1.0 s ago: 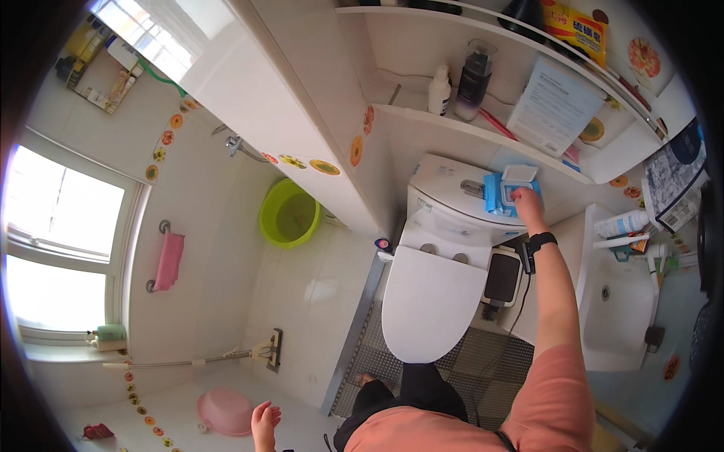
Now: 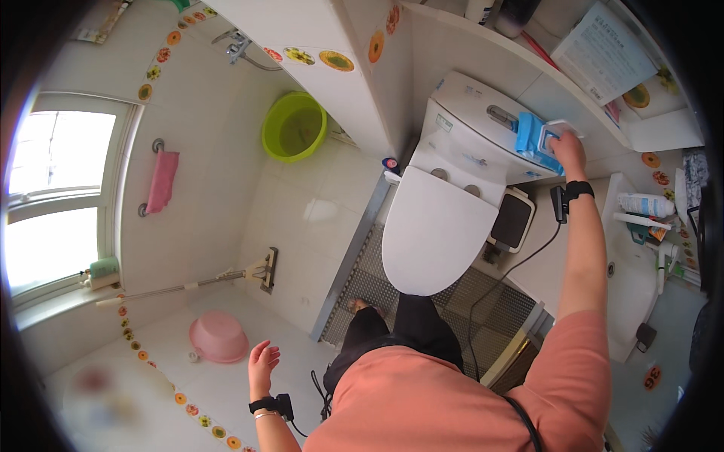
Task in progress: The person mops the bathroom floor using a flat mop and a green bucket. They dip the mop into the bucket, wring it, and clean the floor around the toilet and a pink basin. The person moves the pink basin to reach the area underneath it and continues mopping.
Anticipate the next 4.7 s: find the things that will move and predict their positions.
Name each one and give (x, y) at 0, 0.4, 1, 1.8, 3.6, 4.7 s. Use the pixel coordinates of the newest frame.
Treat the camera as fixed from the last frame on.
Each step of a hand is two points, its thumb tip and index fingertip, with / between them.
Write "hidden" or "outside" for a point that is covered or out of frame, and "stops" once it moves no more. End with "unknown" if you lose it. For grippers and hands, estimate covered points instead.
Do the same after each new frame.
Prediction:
white wet wipe: (550, 139) (558, 127) (309, 278) (242, 347) hidden (280, 240)
left hand: (267, 349)/(269, 342) (270, 353)/(272, 346) (322, 301)/(317, 290) (242, 352)/(246, 351) (238, 385)/(229, 382) (224, 273)/(223, 275)
right hand: (556, 138)/(562, 141) (563, 128)/(570, 131) (328, 272)/(326, 272) (229, 338)/(230, 336) (240, 285)/(239, 283) (274, 236)/(276, 236)

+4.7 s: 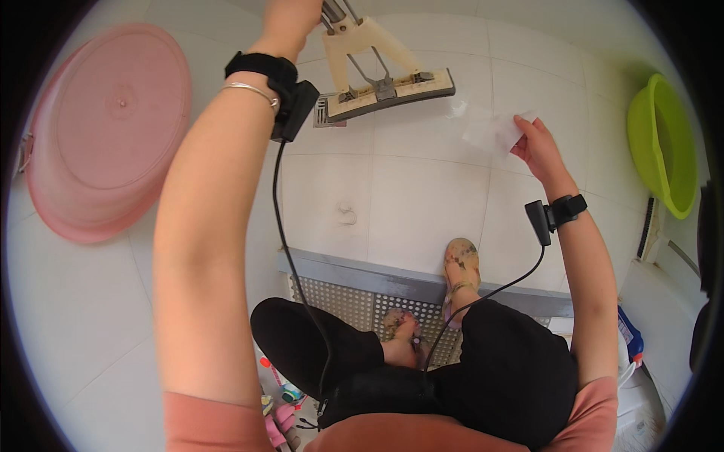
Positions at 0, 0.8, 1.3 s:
white wet wipe: (505, 133) (480, 118) (478, 128)
sponge mop with cream head and metal handle: (338, 17) (476, 32) (489, 24)
right hand: (516, 117)/(512, 119) (472, 118)/(468, 113) (466, 126)/(463, 114)

